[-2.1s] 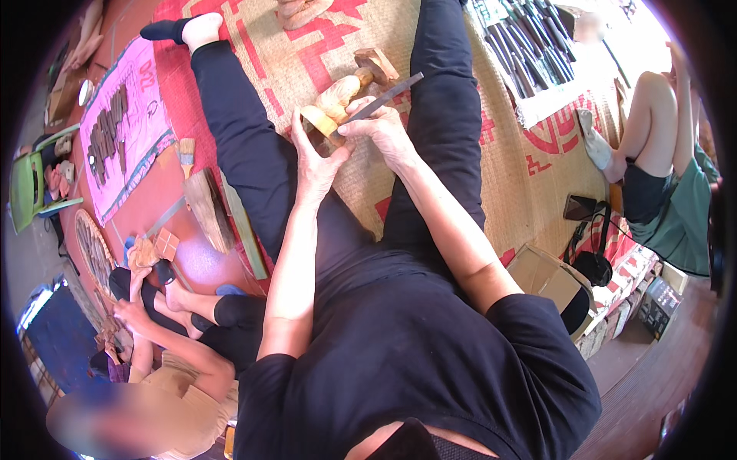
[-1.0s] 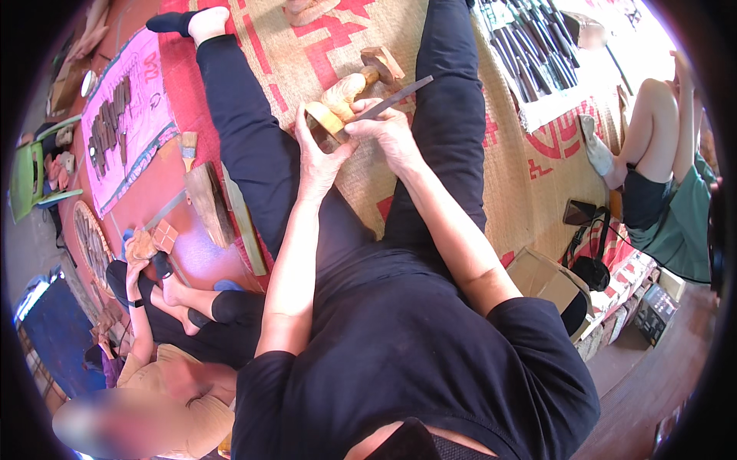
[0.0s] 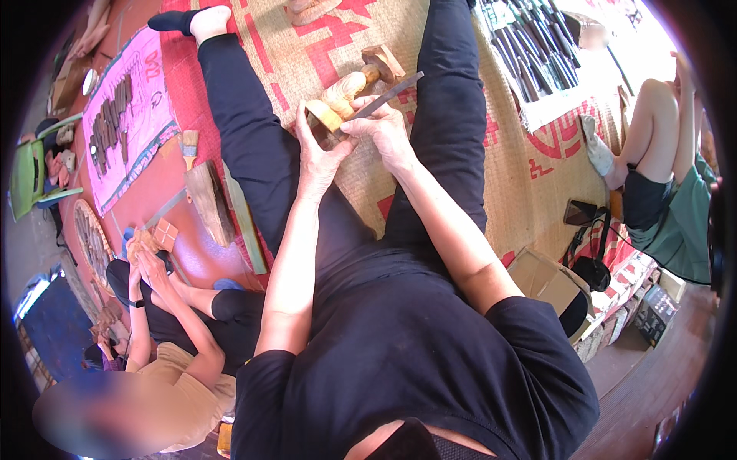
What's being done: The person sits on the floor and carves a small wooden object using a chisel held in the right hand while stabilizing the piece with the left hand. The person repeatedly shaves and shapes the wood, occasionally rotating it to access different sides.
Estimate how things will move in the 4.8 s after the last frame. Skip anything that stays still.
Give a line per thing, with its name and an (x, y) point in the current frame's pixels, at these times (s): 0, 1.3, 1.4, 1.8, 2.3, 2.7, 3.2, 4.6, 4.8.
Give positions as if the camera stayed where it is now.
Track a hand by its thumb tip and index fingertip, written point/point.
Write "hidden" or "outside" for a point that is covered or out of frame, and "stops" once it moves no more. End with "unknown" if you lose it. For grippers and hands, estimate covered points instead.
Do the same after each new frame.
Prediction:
flat dark metal chisel: (382, 99) (391, 94) (392, 95) (394, 93) (403, 101) (402, 94) (405, 95) (400, 97) (390, 98)
left hand: (357, 141)/(304, 104) (355, 140)/(302, 104) (354, 140)/(303, 104) (355, 138)/(304, 103) (350, 132)/(310, 102) (338, 118)/(308, 95) stops
right hand: (350, 122)/(354, 110) (357, 111)/(358, 102) (356, 115)/(357, 105) (356, 112)/(359, 104) (366, 126)/(364, 107) (370, 115)/(367, 101) (370, 118)/(368, 103) (362, 121)/(362, 102) (357, 125)/(359, 100)

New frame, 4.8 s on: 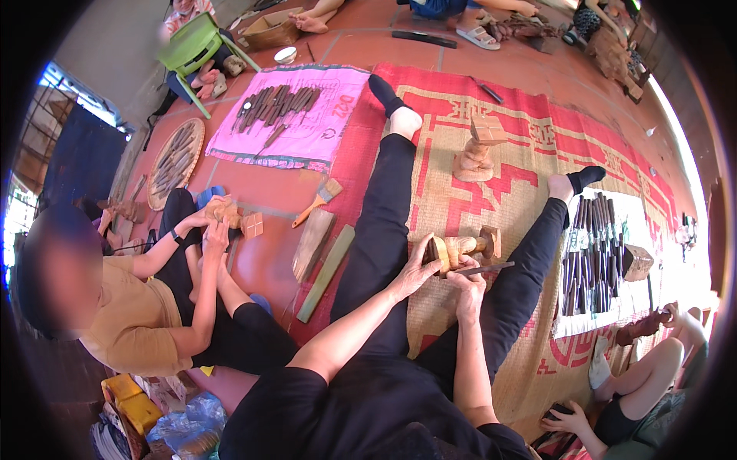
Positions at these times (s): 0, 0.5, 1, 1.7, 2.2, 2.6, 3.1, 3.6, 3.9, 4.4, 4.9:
right hand: (450, 274)/(461, 258) (460, 270)/(464, 262) (462, 267)/(465, 260) (455, 269)/(460, 259) (461, 271)/(465, 263) (459, 272)/(464, 261) (464, 269)/(467, 262) (463, 272)/(467, 264) (463, 269)/(465, 263) (457, 270)/(462, 264) (453, 270)/(458, 262)

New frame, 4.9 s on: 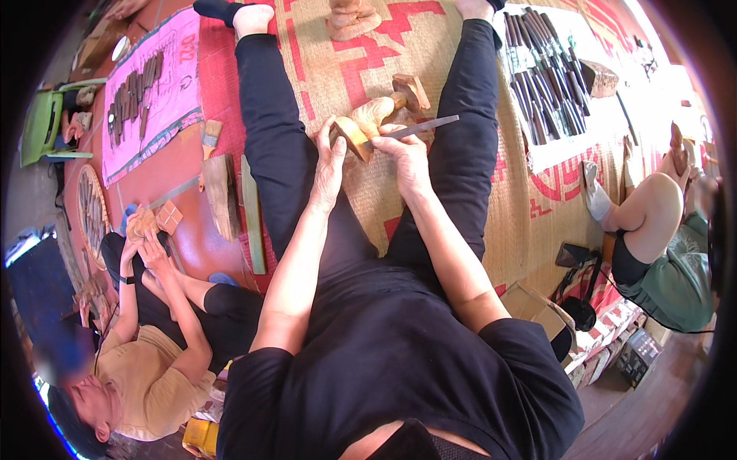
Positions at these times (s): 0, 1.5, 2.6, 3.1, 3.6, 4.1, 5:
left hand: (340, 137)/(332, 119) (341, 139)/(334, 119) (338, 158)/(333, 155) (348, 165)/(337, 170) (346, 145)/(320, 119) (346, 139)/(328, 120) (367, 159)/(328, 120)

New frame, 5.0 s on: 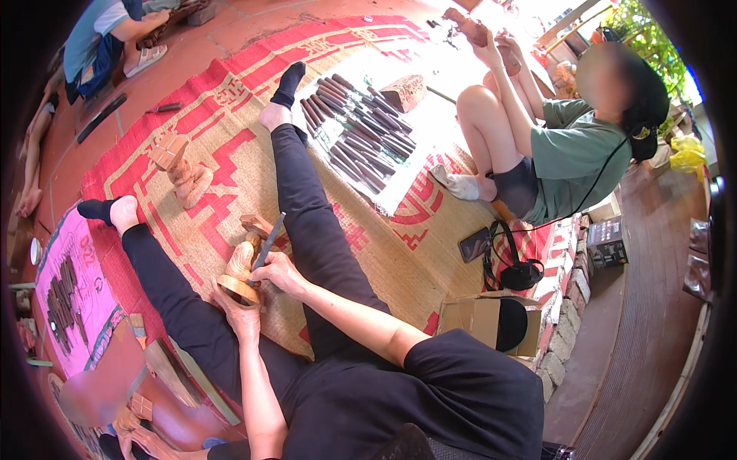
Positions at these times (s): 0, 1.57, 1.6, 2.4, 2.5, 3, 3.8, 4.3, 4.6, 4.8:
flat dark metal chisel: (267, 245) (259, 250) (261, 247) (262, 243) (264, 244) (262, 242) (251, 249) (245, 245) (256, 240) (253, 242)
right hand: (252, 277)/(253, 272) (247, 279)/(246, 272) (248, 278)/(246, 270) (247, 275)/(246, 265) (250, 274)/(249, 265) (246, 271)/(247, 264) (244, 282)/(244, 274) (244, 284)/(241, 268) stops

